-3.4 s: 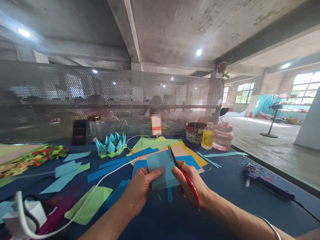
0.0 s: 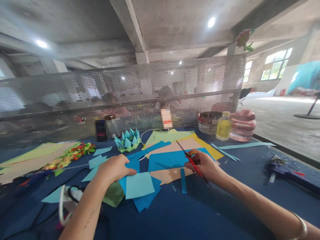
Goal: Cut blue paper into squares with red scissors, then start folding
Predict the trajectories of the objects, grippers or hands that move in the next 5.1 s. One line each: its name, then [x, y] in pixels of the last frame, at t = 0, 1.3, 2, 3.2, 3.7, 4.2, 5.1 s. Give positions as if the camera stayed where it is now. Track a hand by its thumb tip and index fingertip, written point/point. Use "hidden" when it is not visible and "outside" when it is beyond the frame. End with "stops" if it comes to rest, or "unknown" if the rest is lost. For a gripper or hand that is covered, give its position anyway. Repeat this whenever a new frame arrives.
red-handled scissors: [193, 164] [191, 163] [187, 166] [196, 156] [192, 159] [189, 161] [188, 163]
blue paper square: [149, 196] [156, 173] [166, 184] [178, 161] [178, 164] [176, 167] [175, 167]
wide blue paper strip: [167, 160] [167, 160] [167, 160] [169, 156] [199, 152] [194, 153] [193, 153]
left hand: [134, 169]/[126, 169] [160, 165]/[154, 169] [171, 173]/[165, 179] [162, 156]/[161, 155] [172, 163]/[174, 163] [172, 163]/[172, 161] [171, 163]/[171, 163]
right hand: [186, 165]/[186, 158] [183, 163]/[185, 159] [180, 173]/[181, 163] [188, 158]/[191, 151] [187, 161]/[188, 154] [184, 164]/[186, 157] [184, 163]/[185, 157]

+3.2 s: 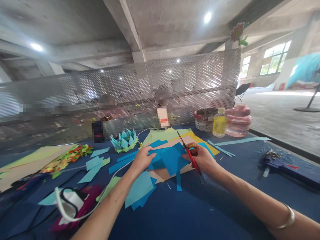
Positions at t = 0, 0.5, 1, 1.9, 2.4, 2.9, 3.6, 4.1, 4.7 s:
red-handled scissors: [190, 153] [187, 156] [183, 159] [182, 160] [182, 160] [194, 153] stops
blue paper square: [174, 159] [173, 162] [171, 165] [170, 165] [170, 164] [164, 152] [168, 154] stops
wide blue paper strip: [162, 154] [190, 149] [186, 150] [185, 151] [185, 149] [176, 142] [183, 145] [183, 146] [180, 147]
left hand: [157, 154]/[157, 153] [166, 161]/[168, 161] [166, 161]/[167, 159] [165, 161]/[166, 162] [165, 159]/[166, 159] [158, 148]/[159, 145] [162, 150]/[163, 147] [163, 150]/[164, 147] [165, 154]/[169, 149]
right hand: [182, 156]/[185, 149] [181, 158]/[183, 152] [178, 162]/[180, 155] [179, 161]/[180, 155] [178, 161]/[180, 155] [185, 144]/[189, 147] [182, 149]/[192, 150] [183, 147]/[192, 148] [179, 153]/[191, 149]

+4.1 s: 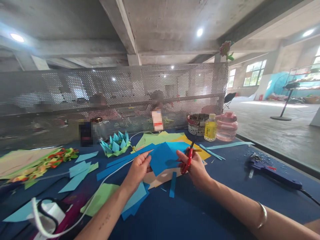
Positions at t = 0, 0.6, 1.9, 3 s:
red-handled scissors: [190, 157] [188, 158] [182, 153] [178, 157]
blue paper square: [162, 159] [162, 160] [165, 165] [160, 174]
wide blue paper strip: [178, 149] [177, 150] [178, 162] [180, 169]
left hand: [158, 153]/[158, 150] [160, 157]/[164, 153] [158, 159]/[160, 156] [164, 167]/[165, 164]
right hand: [177, 151]/[186, 151] [174, 156]/[185, 153] [179, 154]/[180, 151] [175, 160]/[176, 156]

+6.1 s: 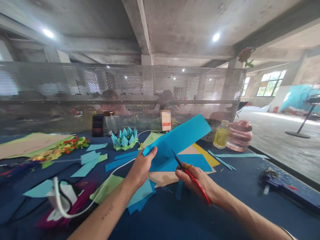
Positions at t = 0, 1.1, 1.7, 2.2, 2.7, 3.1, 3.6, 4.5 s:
wide blue paper strip: [181, 138] [184, 138] [183, 139] [182, 138] [181, 138] [185, 148] [182, 149] [178, 150]
left hand: [160, 145]/[160, 145] [161, 147]/[161, 149] [161, 147]/[162, 149] [162, 147]/[161, 150] [162, 147]/[163, 148] [166, 151]/[168, 154] unknown
right hand: [176, 169]/[181, 179] [176, 170]/[185, 180] [175, 171]/[183, 184] [173, 171]/[180, 180] [174, 174]/[185, 180] [177, 171]/[188, 182] [176, 171]/[184, 181] [180, 164]/[179, 180]

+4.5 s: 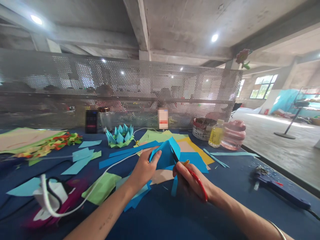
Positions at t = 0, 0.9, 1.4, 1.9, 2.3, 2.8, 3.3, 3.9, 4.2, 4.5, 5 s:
red-handled scissors: [188, 170] [188, 170] [188, 169] [187, 169] [188, 169] [188, 169] [188, 169] [191, 168] [206, 153] [192, 160] [185, 161]
blue paper square: [163, 155] [165, 161] [165, 161] [165, 160] [165, 161] [166, 163] [166, 164] [164, 162] [160, 158] [163, 164] [173, 166]
wide blue paper strip: [174, 147] [184, 150] [184, 149] [183, 148] [179, 148] [182, 154] [182, 153] [181, 171] stops
left hand: [163, 149]/[166, 149] [170, 151]/[172, 153] unknown
right hand: [177, 161]/[175, 177] [177, 165]/[187, 187] [177, 163]/[189, 185] [175, 165]/[183, 179] [176, 165]/[186, 176] [178, 163]/[186, 176] [176, 164]/[186, 174] [180, 158]/[185, 174] [192, 145]/[195, 153] [179, 158]/[185, 156] [179, 163]/[184, 159]

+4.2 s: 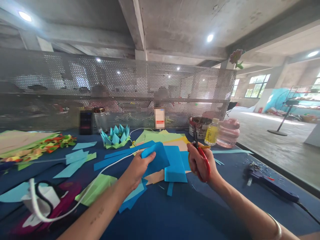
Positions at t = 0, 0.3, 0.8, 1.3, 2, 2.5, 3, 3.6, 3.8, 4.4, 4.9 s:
red-handled scissors: [201, 151] [187, 158] [180, 160] [186, 156] [185, 157] [188, 156] [190, 156] [198, 153] [195, 156] [198, 153] [197, 153]
blue paper square: [156, 158] [159, 164] [169, 165] [170, 160] [169, 165] [169, 164] [170, 166] [166, 168] [165, 167] [159, 150] [158, 149]
wide blue paper strip: [175, 168] [175, 168] [175, 168] [175, 168] [175, 168] [175, 157] [175, 149] [182, 146] [179, 147] [179, 140] [175, 141]
blue paper square: hidden hidden [157, 170] [143, 166] [137, 192] stops
left hand: [159, 151]/[158, 148] [163, 155]/[161, 153] [163, 153]/[163, 159] [147, 150]/[144, 155] [170, 161]/[167, 164] [168, 162]/[163, 161] [164, 161]/[168, 162] [161, 160]/[165, 158] [162, 158]/[163, 157] [159, 151]/[146, 157] [157, 150]/[152, 145]
right hand: [187, 144]/[190, 152] [175, 157]/[181, 155] [175, 162]/[180, 158] [179, 157]/[182, 153] [177, 156]/[182, 153] unknown

